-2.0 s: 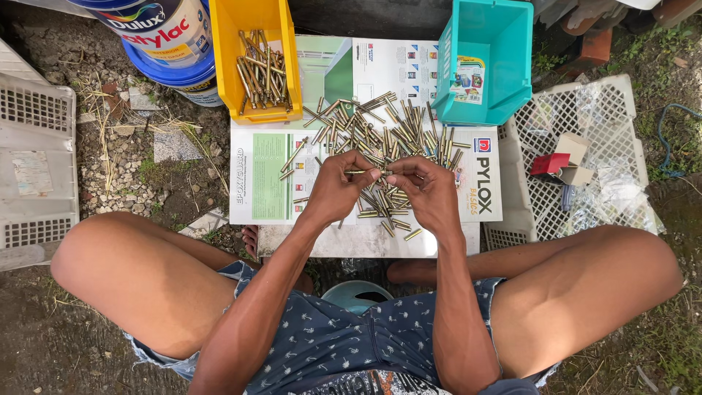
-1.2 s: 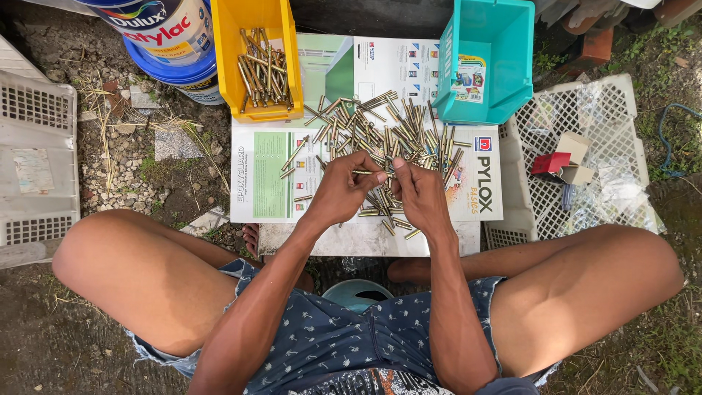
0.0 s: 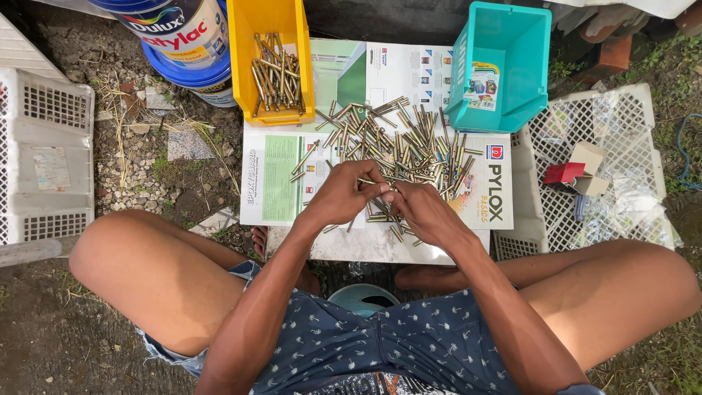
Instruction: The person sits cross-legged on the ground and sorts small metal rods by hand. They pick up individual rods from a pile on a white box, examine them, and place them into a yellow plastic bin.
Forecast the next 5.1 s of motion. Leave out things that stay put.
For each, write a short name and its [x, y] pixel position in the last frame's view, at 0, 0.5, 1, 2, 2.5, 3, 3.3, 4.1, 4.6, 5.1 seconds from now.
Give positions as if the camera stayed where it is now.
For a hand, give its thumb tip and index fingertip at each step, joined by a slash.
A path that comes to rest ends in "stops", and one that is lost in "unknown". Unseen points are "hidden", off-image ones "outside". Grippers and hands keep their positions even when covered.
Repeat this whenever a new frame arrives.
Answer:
brass-colored anchor bolt: [376, 183] [379, 184] [391, 168] [382, 171] [382, 171] [378, 175] stops
left hand: [383, 187]/[384, 187] [389, 183]/[392, 185] [370, 152]/[372, 151] [363, 147]/[365, 150] stops
right hand: [386, 192]/[397, 207] [395, 191]/[400, 208] [405, 184]/[409, 194] [388, 190]/[400, 190] [404, 179]/[389, 208] [397, 181]/[391, 211] [396, 182]/[394, 210] [393, 184]/[394, 211] [392, 184]/[395, 212] [387, 185]/[391, 213]

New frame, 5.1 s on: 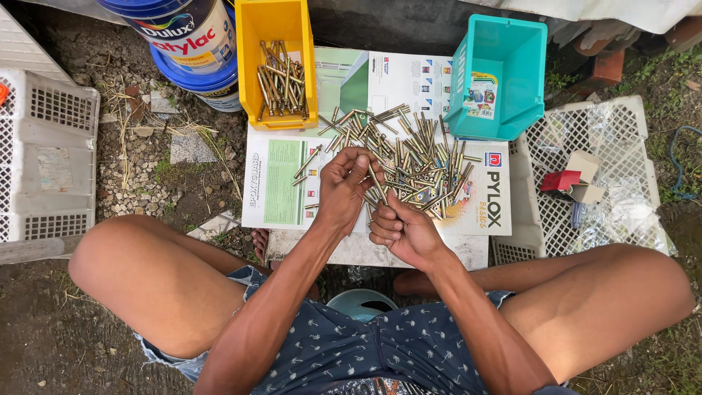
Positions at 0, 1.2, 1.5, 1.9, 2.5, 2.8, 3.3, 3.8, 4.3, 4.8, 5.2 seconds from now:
brass-colored anchor bolt: [377, 183] [295, 138] [286, 125] [291, 106] hidden hidden hidden hidden hidden hidden hidden
left hand: [367, 154]/[373, 157] [307, 158]/[299, 144] [298, 143]/[291, 135] [298, 130]/[291, 118] [351, 172]/[362, 159] [351, 179]/[355, 169] [350, 176]/[349, 172] [354, 178]/[352, 178] [339, 166]/[338, 168] [340, 166]/[340, 166] [339, 162]/[340, 161]
right hand: [390, 190]/[394, 217] [385, 197]/[386, 199] [384, 201]/[383, 202] [388, 201]/[387, 201] [398, 190]/[394, 187] [386, 180]/[382, 176] [379, 174]/[376, 173] [387, 175]/[389, 169] [387, 181]/[378, 176] [380, 171]/[373, 166] [380, 172]/[381, 169]

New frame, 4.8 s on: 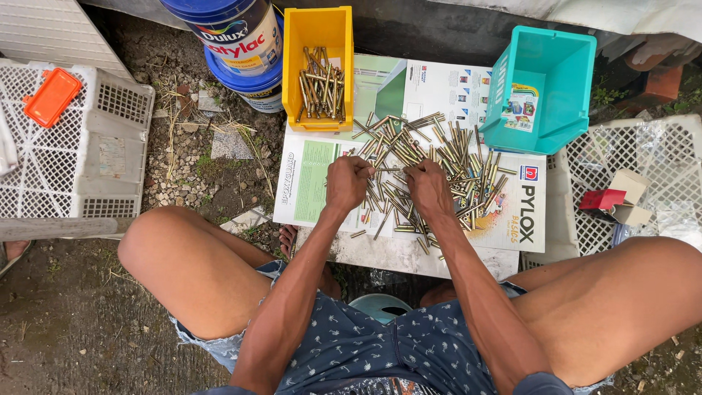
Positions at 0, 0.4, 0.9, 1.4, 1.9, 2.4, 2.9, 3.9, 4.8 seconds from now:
thin threaded metal rod: [389, 169] [391, 166] [402, 166] [405, 164] [404, 164] [404, 167] [382, 157] stops
left hand: [371, 169]/[371, 170] [371, 165]/[372, 164] [384, 166]/[386, 163] [386, 165]/[387, 163] [383, 163]/[387, 160] [389, 165]/[391, 163] [369, 156]/[371, 153] stops
right hand: [410, 177]/[404, 172] [410, 178]/[411, 175] [425, 164]/[423, 158] [427, 161]/[423, 155] [424, 165]/[423, 156] [426, 164]/[423, 163] [426, 172]/[422, 173] [402, 195]/[401, 189] [399, 216]/[404, 210]

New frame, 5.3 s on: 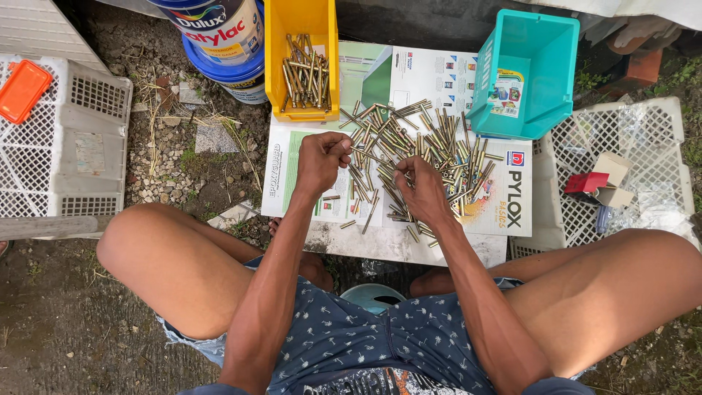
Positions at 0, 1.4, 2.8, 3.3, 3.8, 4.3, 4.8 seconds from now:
thin threaded metal rod: [360, 148] [379, 165] [370, 145] [375, 147] [383, 161] [376, 162] [380, 165]
brass-colored metal sleeve: hidden [390, 169] [409, 157] [410, 156] [396, 160] [368, 164] [370, 167]
left hand: [347, 143]/[352, 142] [381, 164]/[382, 159] [361, 139]/[357, 135] [364, 141]/[360, 137] [384, 161]/[382, 158] [388, 162]/[392, 154] [392, 166]/[396, 158]
right hand: [397, 173]/[401, 169] [391, 174]/[391, 167] [413, 163]/[416, 160] [416, 160]/[419, 156] [409, 162]/[410, 159] [433, 144]/[409, 151] [413, 167]/[408, 150]

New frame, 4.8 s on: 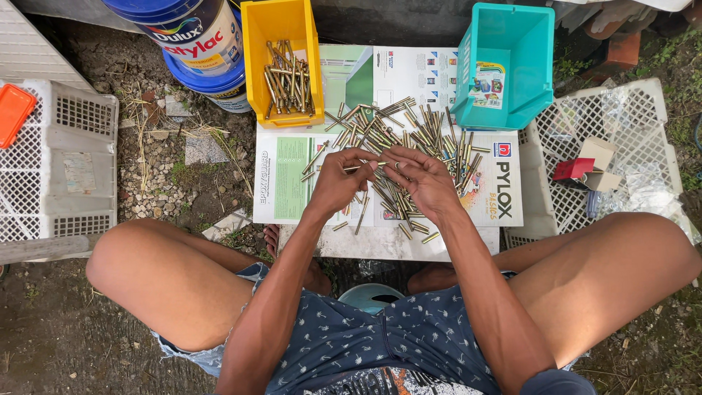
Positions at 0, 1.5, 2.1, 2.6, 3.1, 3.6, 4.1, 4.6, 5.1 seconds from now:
left hand: [376, 165]/[379, 157] [383, 165]/[382, 157] [384, 162]/[377, 163] [384, 161]/[376, 161] [381, 162]/[375, 163] [378, 163]/[375, 164] [378, 163]/[374, 163] [379, 169]/[376, 169] [376, 168]/[370, 173]
right hand: [398, 165]/[392, 149] [394, 157]/[390, 143] [406, 152]/[401, 159] [393, 161]/[394, 144] [388, 169]/[387, 157] [387, 171]/[386, 162] [385, 169]/[385, 164] [387, 165]/[388, 171] [388, 169]/[391, 190]

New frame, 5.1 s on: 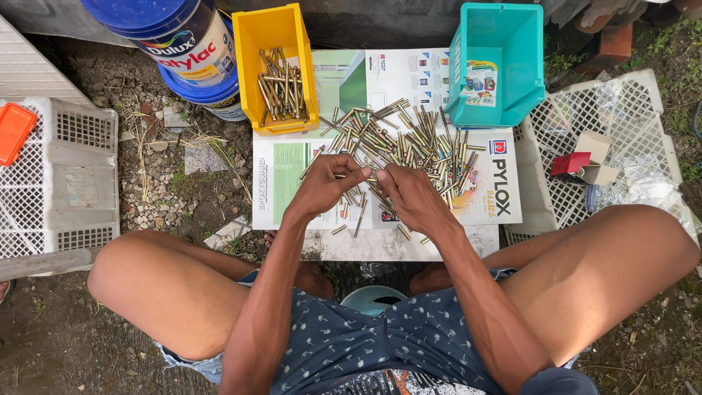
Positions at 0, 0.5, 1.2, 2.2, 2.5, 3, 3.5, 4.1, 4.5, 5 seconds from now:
brass-colored metal sleeve: [346, 176] [345, 168] [355, 161] [355, 165] [357, 165] [353, 164] [353, 166] [355, 169] [355, 169] [353, 163]
left hand: [371, 171]/[366, 176] [363, 157]/[359, 154] [339, 143]/[354, 143] [336, 144]/[351, 148] [339, 144]/[354, 149] [334, 145]/[351, 150] stops
right hand: [383, 172]/[387, 192] [376, 172]/[376, 203] [377, 169]/[363, 195] [375, 171]/[357, 202] [364, 182]/[374, 192] [370, 177]/[369, 202] [369, 171]/[367, 197] [371, 169]/[370, 195] stops

